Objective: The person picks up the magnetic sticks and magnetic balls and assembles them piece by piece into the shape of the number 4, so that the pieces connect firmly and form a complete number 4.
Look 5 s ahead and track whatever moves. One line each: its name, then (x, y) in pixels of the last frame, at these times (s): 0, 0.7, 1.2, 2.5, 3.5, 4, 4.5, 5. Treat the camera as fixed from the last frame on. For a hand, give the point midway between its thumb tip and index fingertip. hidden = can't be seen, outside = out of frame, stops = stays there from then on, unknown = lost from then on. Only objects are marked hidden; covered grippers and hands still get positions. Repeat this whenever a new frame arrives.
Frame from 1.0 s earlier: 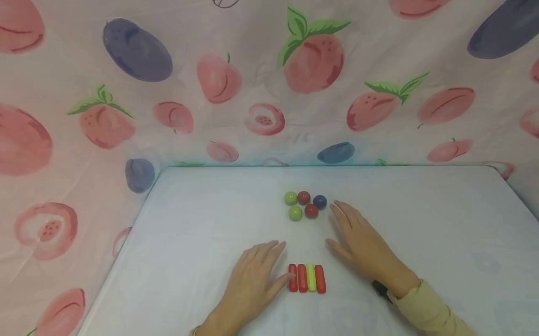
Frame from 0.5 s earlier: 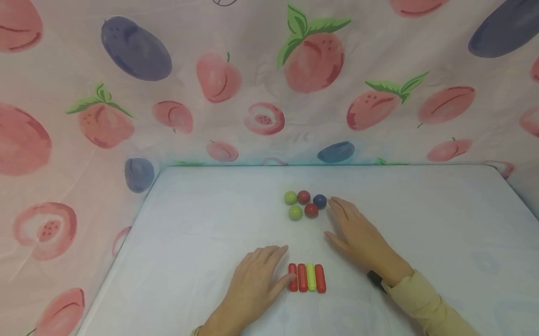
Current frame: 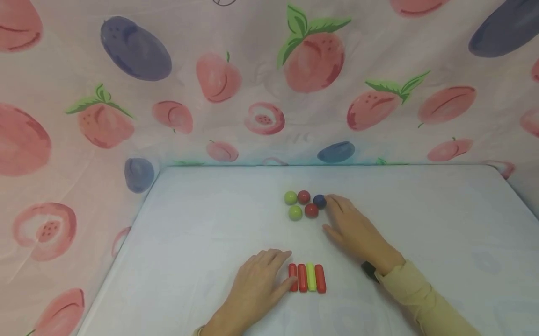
red magnetic stick: (292, 276) (292, 276) (293, 277) (291, 277) (288, 273) (286, 269) (286, 267) (283, 261)
left hand: (294, 266) (297, 272) (297, 276) (295, 278) (289, 273) (287, 270) (285, 272) (282, 265)
right hand: (326, 214) (323, 205) (322, 202) (319, 201) (322, 201) (323, 201) stops

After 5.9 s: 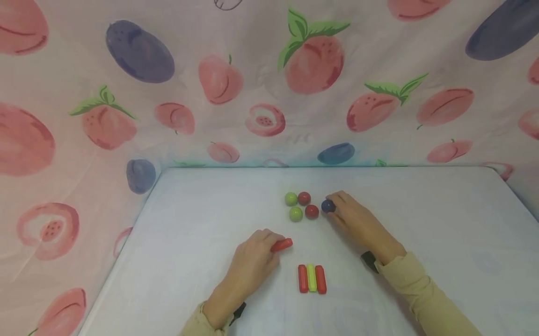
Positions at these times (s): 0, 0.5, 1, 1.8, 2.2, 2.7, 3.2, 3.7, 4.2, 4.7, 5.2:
red magnetic stick: (282, 245) (285, 238) (290, 234) (293, 232) (296, 231) (297, 232) (298, 232) (299, 233) (299, 234) stops
blue magnetic ball: (328, 206) (327, 209) (326, 214) (322, 220) (319, 223) (315, 226) (316, 228) (316, 230) (317, 231) (319, 233) (320, 234)
left hand: (284, 247) (285, 241) (291, 236) (293, 232) (295, 232) (296, 232) (296, 233) (297, 235) (297, 235) (295, 232) (294, 224)
right hand: (328, 208) (328, 212) (326, 217) (322, 225) (320, 228) (315, 228) (315, 231) (316, 234) (316, 236) stops

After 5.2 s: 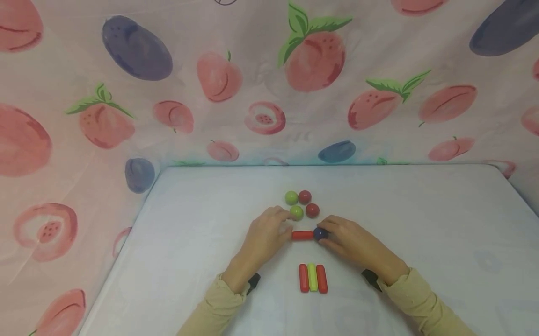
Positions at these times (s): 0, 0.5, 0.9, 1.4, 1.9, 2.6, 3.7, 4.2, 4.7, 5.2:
yellow-green magnetic ball: (296, 213) (296, 213) (296, 213) (296, 212) (296, 213) (294, 214) (284, 221) (281, 230) (283, 234) (283, 237)
left hand: (295, 223) (295, 215) (296, 213) (298, 213) (298, 213) (297, 214) (287, 222) (284, 230) (287, 236) (287, 237)

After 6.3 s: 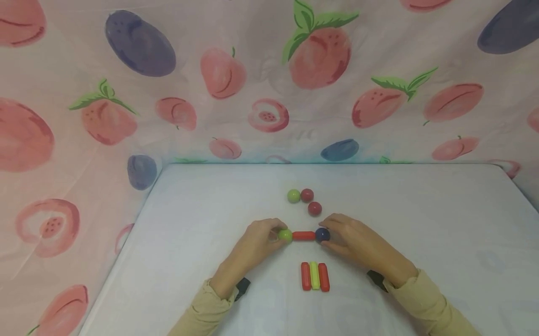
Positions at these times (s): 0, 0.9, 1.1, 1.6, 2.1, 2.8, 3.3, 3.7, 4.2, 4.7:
red magnetic stick: (324, 277) (324, 277) (324, 277) (324, 277) (324, 277) (324, 275) (324, 275) (323, 270) (321, 262) (315, 249)
right hand: (323, 238) (325, 252) (325, 258) (323, 269) (318, 279) (319, 280) (320, 280) (321, 274) (319, 264) (314, 252)

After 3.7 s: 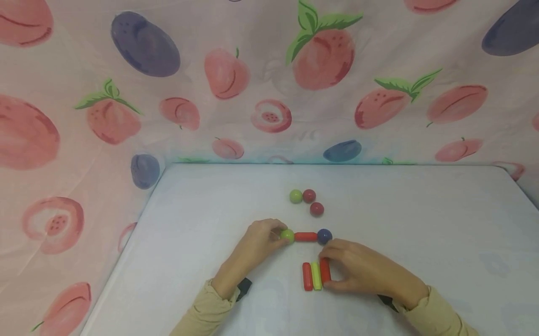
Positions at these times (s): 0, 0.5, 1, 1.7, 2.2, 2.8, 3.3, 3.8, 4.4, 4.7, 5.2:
red magnetic stick: (325, 271) (322, 262) (317, 250) (308, 234) (303, 227) (298, 222) (294, 222) stops
right hand: (322, 274) (321, 264) (316, 252) (307, 238) (301, 231) (297, 223) stops

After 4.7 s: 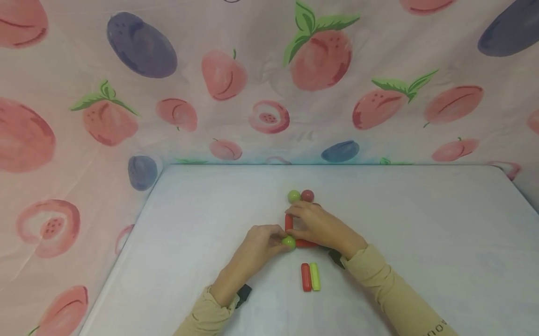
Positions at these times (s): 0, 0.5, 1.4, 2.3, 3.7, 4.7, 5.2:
left hand: (292, 243) (292, 244) (292, 244) (291, 243) (291, 238) (309, 236) (315, 237)
right hand: (289, 226) (292, 226) (303, 240) (311, 256) (315, 276) (315, 279) (319, 270)

